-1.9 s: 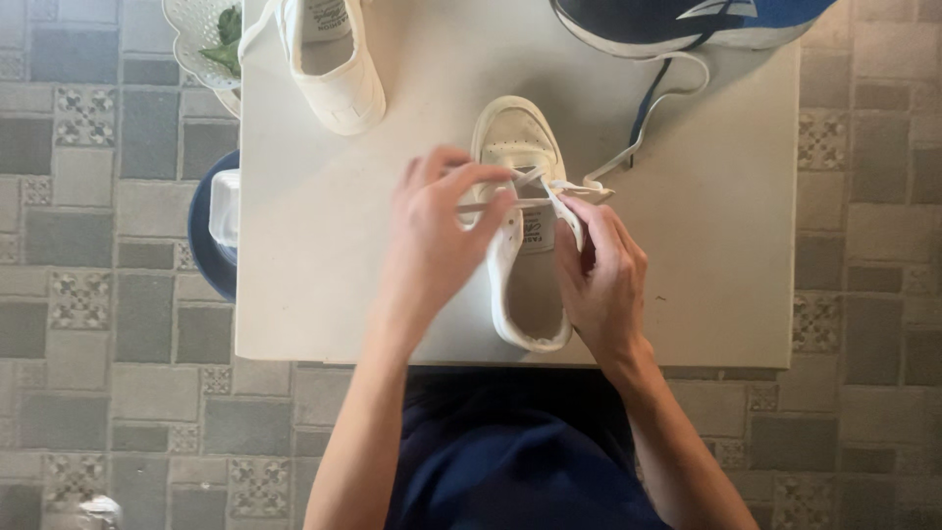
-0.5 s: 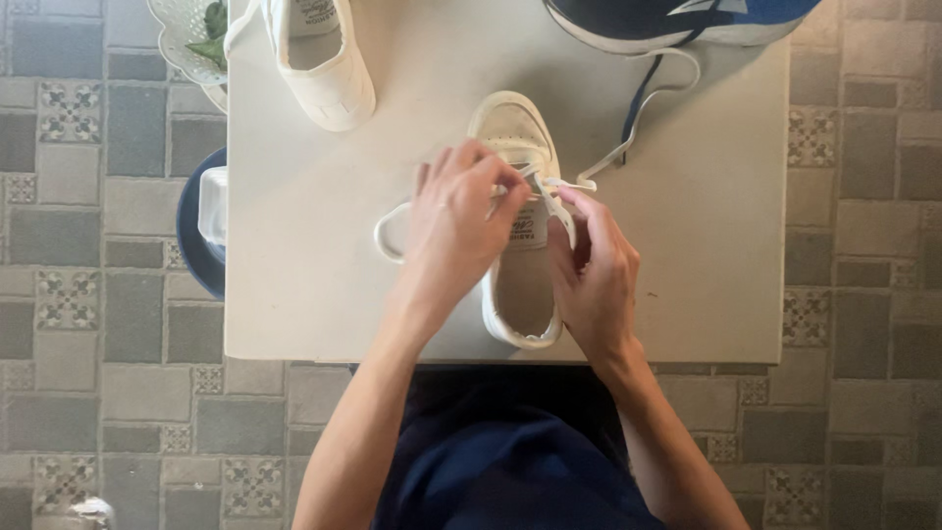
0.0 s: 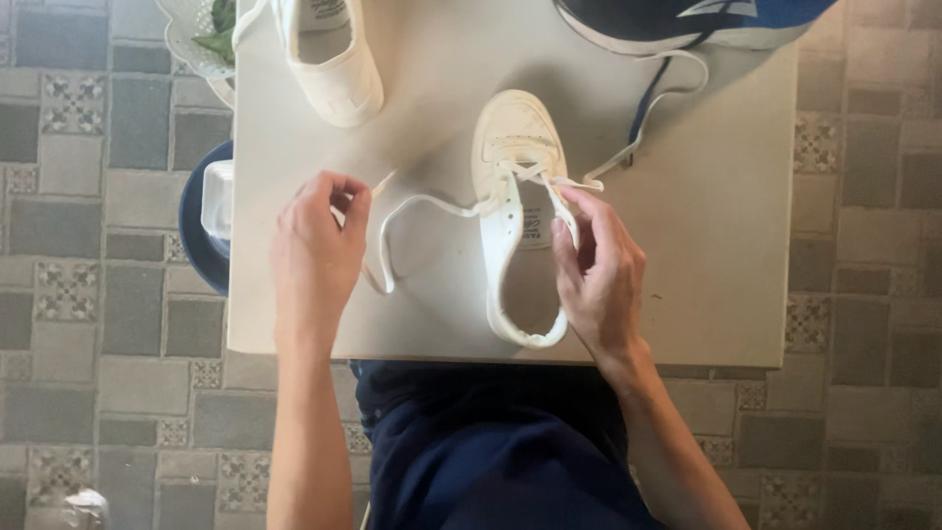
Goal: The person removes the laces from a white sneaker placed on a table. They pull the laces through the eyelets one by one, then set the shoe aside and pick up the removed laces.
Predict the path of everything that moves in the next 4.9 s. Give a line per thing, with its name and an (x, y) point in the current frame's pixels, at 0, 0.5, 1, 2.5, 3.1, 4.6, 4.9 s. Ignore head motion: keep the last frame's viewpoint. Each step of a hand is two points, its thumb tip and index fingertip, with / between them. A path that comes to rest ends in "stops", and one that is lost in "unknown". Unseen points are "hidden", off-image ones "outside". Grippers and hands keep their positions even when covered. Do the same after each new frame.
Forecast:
white shoelace: (508, 185) (521, 175) (514, 171) (558, 158) (541, 166) (572, 160) (553, 155)
left hand: (365, 192)/(357, 193) (543, 250)/(503, 190) (513, 214)/(496, 186) (517, 225)/(505, 171) stops
right hand: (554, 221)/(565, 190) (555, 199)/(556, 169) (526, 191)/(522, 170) (577, 149)/(590, 142) (543, 172)/(549, 163) (602, 143)/(616, 131) (559, 171)/(561, 140)

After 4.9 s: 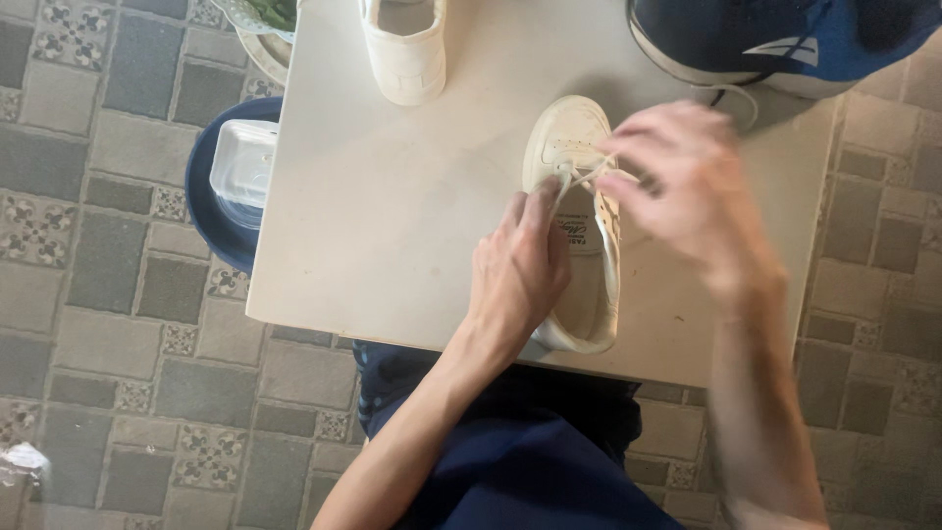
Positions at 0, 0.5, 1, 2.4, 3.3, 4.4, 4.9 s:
white sneaker: (573, 224) (570, 224) (570, 224) (589, 240) (580, 238) stops
white shoelace: (602, 172) (630, 178) (626, 192) (700, 194) (647, 188) (629, 188) (628, 188)
left hand: (552, 233)/(554, 179) (549, 231)/(551, 175) (546, 219)/(532, 168) (595, 204)/(589, 198) (585, 199)/(576, 189) (528, 191)/(523, 177) (554, 198)/(548, 189)
right hand: (606, 188)/(613, 160) (665, 166)/(676, 153) (655, 221)/(655, 211) (601, 256)/(626, 196) (620, 227)/(620, 195) stops

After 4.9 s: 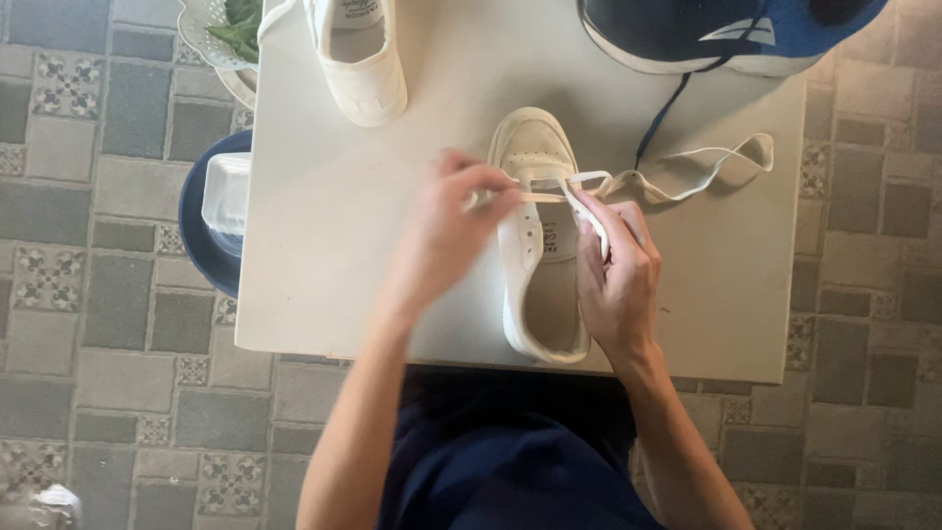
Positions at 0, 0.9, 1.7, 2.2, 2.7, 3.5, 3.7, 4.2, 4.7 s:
white shoelace: (589, 183) (589, 183) (579, 181) (547, 180) (545, 184) (524, 178) (527, 182) (546, 186) (557, 176)
left hand: (515, 201)/(510, 192) (479, 192)/(474, 191) (538, 199)/(526, 200) (343, 217)/(339, 216) (519, 265)/(462, 203) (536, 230)/(508, 173) (525, 229)/(502, 170) (532, 243)/(518, 167) (530, 244)/(509, 167)
right hand: (585, 223)/(580, 188) (582, 225)/(577, 188) (575, 228)/(573, 192) (575, 226)/(571, 189) (561, 198)/(567, 178) (547, 188)/(543, 178) (542, 190)/(547, 190) (545, 191)/(547, 174) (574, 154)/(574, 152)

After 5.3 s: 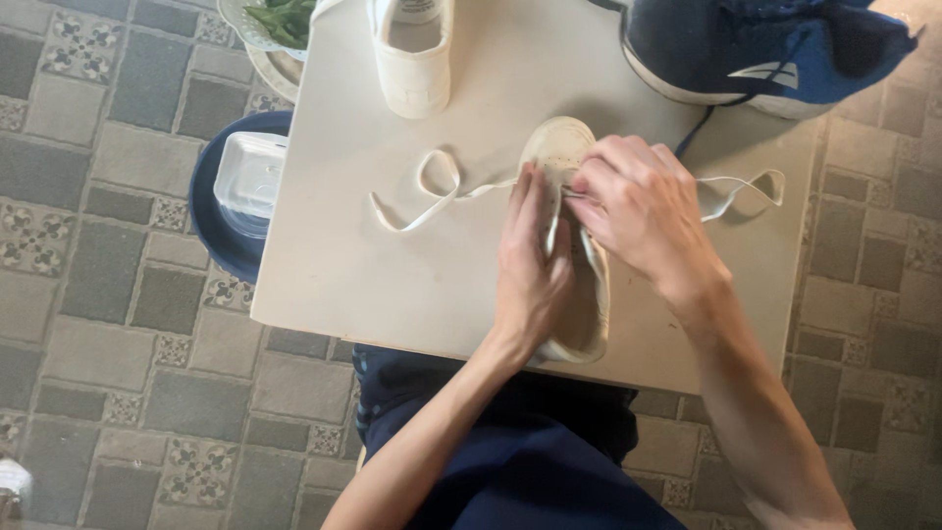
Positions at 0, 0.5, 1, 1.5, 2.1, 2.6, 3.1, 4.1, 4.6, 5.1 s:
white shoelace: (573, 190) (603, 181) (579, 184) (616, 180) (625, 185) (595, 190) (610, 191) (606, 191) (673, 198) (682, 204)
left hand: (552, 231)/(540, 166) (543, 226)/(533, 161) (545, 222)/(545, 167) (555, 219)/(545, 165) (548, 227)/(538, 160) (551, 219)/(542, 165) (549, 225)/(539, 162) (551, 225)/(542, 167) (550, 216)/(536, 166) (595, 226)/(587, 176)
right hand: (570, 198)/(582, 187) (641, 170)/(643, 168) (578, 186)/(589, 180) (665, 159)/(681, 158) (647, 183)/(661, 180) (588, 195)/(596, 189) (586, 200)/(601, 175) (593, 193)/(607, 193) (742, 198)/(745, 193) (579, 30)/(603, 63)

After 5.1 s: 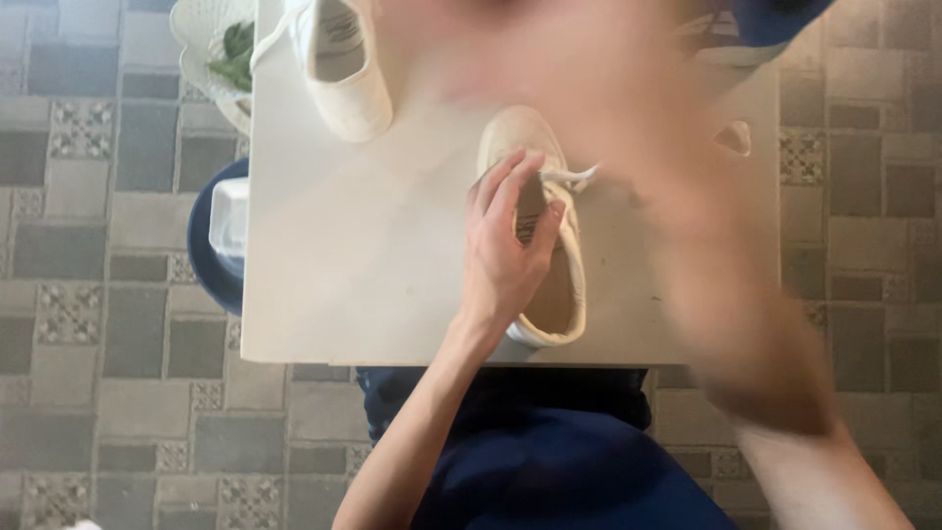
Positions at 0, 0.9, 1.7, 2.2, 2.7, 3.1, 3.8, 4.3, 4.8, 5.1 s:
white sneaker: (534, 227) (507, 229) (516, 229) (519, 229) (527, 223) (529, 224) (530, 223) (522, 230) (519, 228) (550, 230)
white shoelace: (592, 175) (512, 145) (563, 165) (578, 171) (577, 169) (628, 165) (647, 177) (629, 180) (670, 180) (675, 176)
left hand: (553, 206)/(534, 159) (584, 198)/(534, 188) (564, 196)/(542, 212) (565, 198)/(544, 212) (568, 200)/(549, 209) (565, 198)/(546, 212) stops
right hand: (442, 27)/(481, 52) (556, 147)/(557, 125) (631, 155)/(636, 152) (594, 173)/(601, 167) (570, 176)/(574, 164) (658, 158)/(669, 147) (668, 146)/(679, 151) (616, 162)/(625, 168) (749, 158)/(751, 159) (644, 201)/(675, 155)

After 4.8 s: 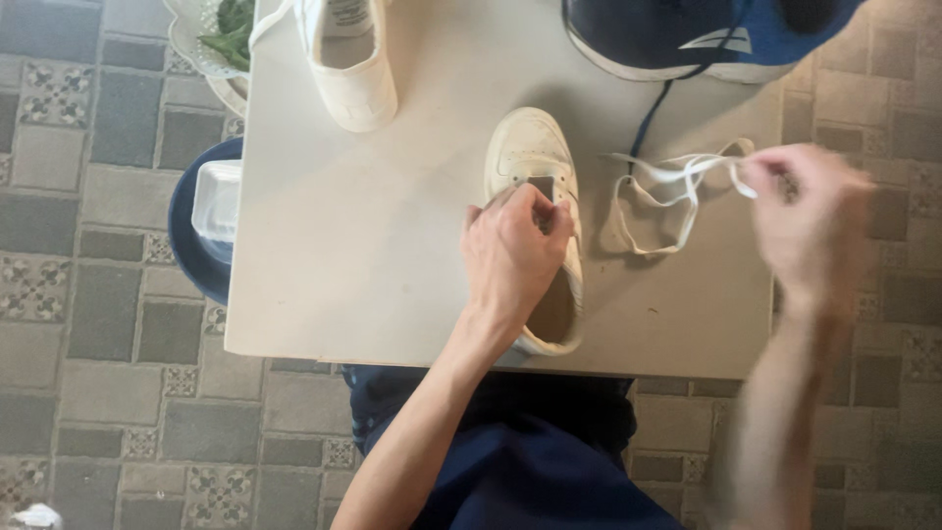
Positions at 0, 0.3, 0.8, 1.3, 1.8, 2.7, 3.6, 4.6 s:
white sneaker: (536, 231) (563, 234) (582, 244) (569, 243) (562, 156) outside outside outside
white sneaker: (349, 52) (349, 52) outside (305, 209) (309, 266) (328, 244) stops
white shoelace: (677, 188) (685, 185) (715, 203) (715, 203) (715, 203) (715, 203) (679, 212) (906, 31)
left hand: (570, 204)/(549, 221) (570, 205)/(551, 218) (386, 81)/(344, 51) (361, 304)/(333, 308) (340, 298)/(308, 308) (452, 184)/(443, 161) (581, 279)/(584, 228) outside
right hand: (758, 171)/(760, 171) (653, 209)/(686, 164) (585, 290)/(612, 218) (598, 272)/(609, 217) (613, 179)/(617, 123) outside (741, 75)/(746, 35) (884, 34)/(847, 49)

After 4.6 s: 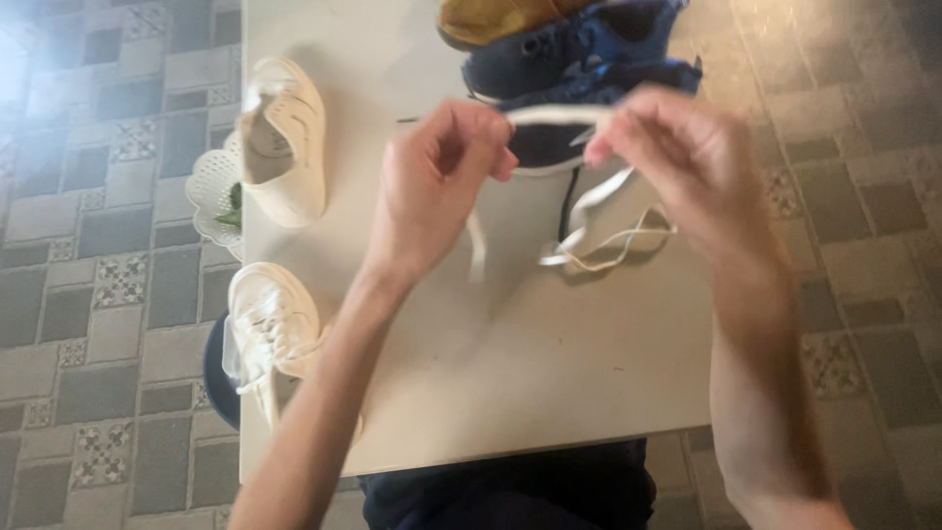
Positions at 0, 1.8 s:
white shoelace: (567, 140) (424, 104)
left hand: (498, 121)/(504, 130) (431, 131)/(456, 167)

